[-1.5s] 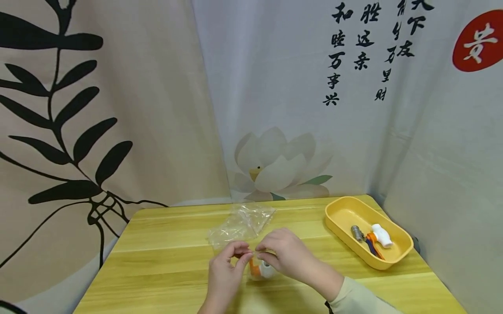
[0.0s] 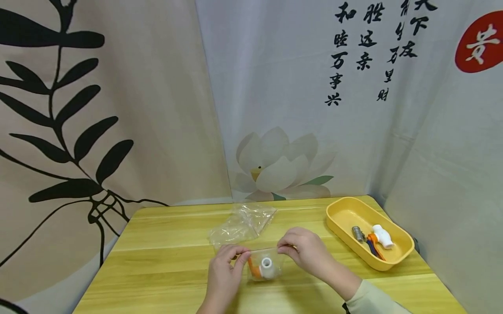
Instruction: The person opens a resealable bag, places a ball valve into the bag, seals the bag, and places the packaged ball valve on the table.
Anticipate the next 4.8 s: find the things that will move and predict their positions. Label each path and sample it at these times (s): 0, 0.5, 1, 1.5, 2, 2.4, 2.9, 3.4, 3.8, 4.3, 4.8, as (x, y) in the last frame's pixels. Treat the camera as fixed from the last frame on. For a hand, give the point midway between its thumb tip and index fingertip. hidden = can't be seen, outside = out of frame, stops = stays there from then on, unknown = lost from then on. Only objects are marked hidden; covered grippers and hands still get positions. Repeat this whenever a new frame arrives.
left hand: (245, 252) (243, 251) (244, 253) (247, 256) (249, 256) (251, 257) (252, 256) (253, 255) (256, 258) stops
right hand: (273, 250) (275, 251) (273, 251) (273, 251) (274, 251) (274, 252) (272, 252) (271, 254) (269, 254) (267, 255) (265, 258)

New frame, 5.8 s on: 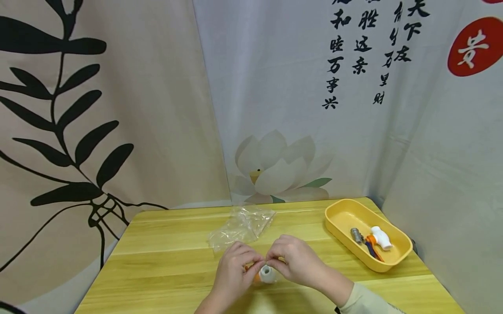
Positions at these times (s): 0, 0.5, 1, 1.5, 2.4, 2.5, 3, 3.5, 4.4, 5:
clear bag containing white ball valve with orange handle: (266, 274) (264, 270) (263, 271) (264, 270) (264, 271) (266, 271) (275, 264) (278, 242) (249, 225) (250, 223)
clear resealable bag: (251, 222) (251, 222) (251, 222) (251, 222) (251, 222) (251, 222) (251, 222) (251, 222) (240, 203) (236, 203)
clear resealable bag: (227, 235) (227, 235) (227, 235) (227, 235) (227, 235) (227, 235) (227, 235) (227, 235) (204, 235) (200, 238)
left hand: (260, 261) (253, 260) (249, 264) (247, 260) (262, 275) (264, 277) (267, 272) (272, 248) (243, 228) (239, 226)
right hand: (261, 263) (266, 260) (271, 261) (270, 260) (268, 255) (270, 254) (294, 254) (311, 274) (308, 280) (308, 288)

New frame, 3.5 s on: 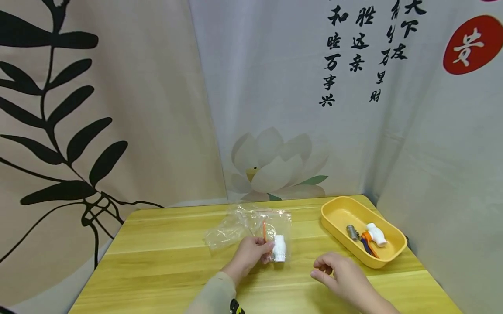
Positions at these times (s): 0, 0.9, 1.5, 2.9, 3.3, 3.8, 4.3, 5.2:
clear bag containing white ball valve with orange handle: (275, 240) (245, 223) (247, 222) (245, 225) stops
clear resealable bag: (248, 218) (237, 201) (232, 201) (192, 194) (211, 203) (219, 212) (228, 221) (264, 252)
clear resealable bag: (224, 234) (200, 234) (197, 237) stops
left hand: (269, 246) (239, 226) (236, 224) (189, 199) (199, 203) (204, 212) (212, 224) (253, 256)
right hand: (307, 271) (304, 278) (304, 285) (302, 291) (298, 287) (297, 276) (289, 263) (255, 254)

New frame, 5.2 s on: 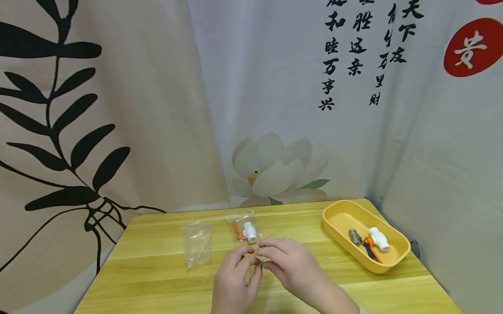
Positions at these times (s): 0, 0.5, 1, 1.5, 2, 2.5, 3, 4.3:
clear resealable bag: (262, 256) (264, 258) (264, 261) (263, 276) (264, 280) (265, 281) (268, 287) (270, 281)
left hand: (253, 261) (253, 262) (255, 266) (255, 296) (243, 285) (250, 289) (252, 298) (255, 293)
right hand: (255, 258) (254, 265) (256, 266) (265, 279) (272, 278) (273, 290) (279, 289) (278, 287)

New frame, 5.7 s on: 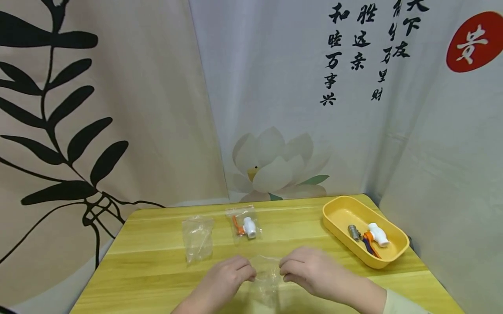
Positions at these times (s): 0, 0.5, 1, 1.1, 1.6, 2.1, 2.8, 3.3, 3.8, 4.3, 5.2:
clear resealable bag: (266, 279) (259, 275) stops
metal ball valve with blue handle: (359, 236) (359, 236) (359, 236) (359, 236) (358, 234) (358, 233) (355, 231) (354, 227) (356, 225) (353, 214) (310, 211)
right hand: (276, 277) (329, 233) (353, 230) (355, 231) (361, 240) (362, 243) (366, 239) (359, 222) (361, 219) (362, 210) (324, 207)

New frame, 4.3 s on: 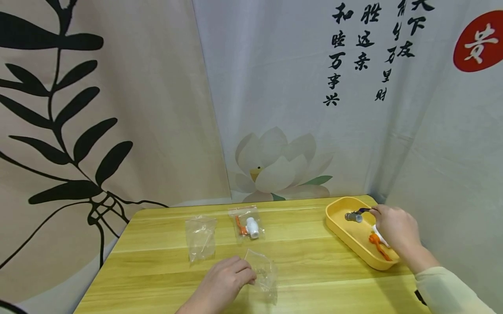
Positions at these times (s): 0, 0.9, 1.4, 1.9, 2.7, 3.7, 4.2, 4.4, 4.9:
metal ball valve with blue handle: (356, 215) (311, 213) (282, 231) (265, 255) (272, 261) (272, 274) (272, 279) stops
left hand: (251, 282) (252, 279) (252, 278) (252, 278) (258, 273) (263, 269) stops
right hand: (366, 212) (327, 208) (297, 223) (276, 242) (270, 250) (272, 262) (274, 265) (271, 265) (266, 262)

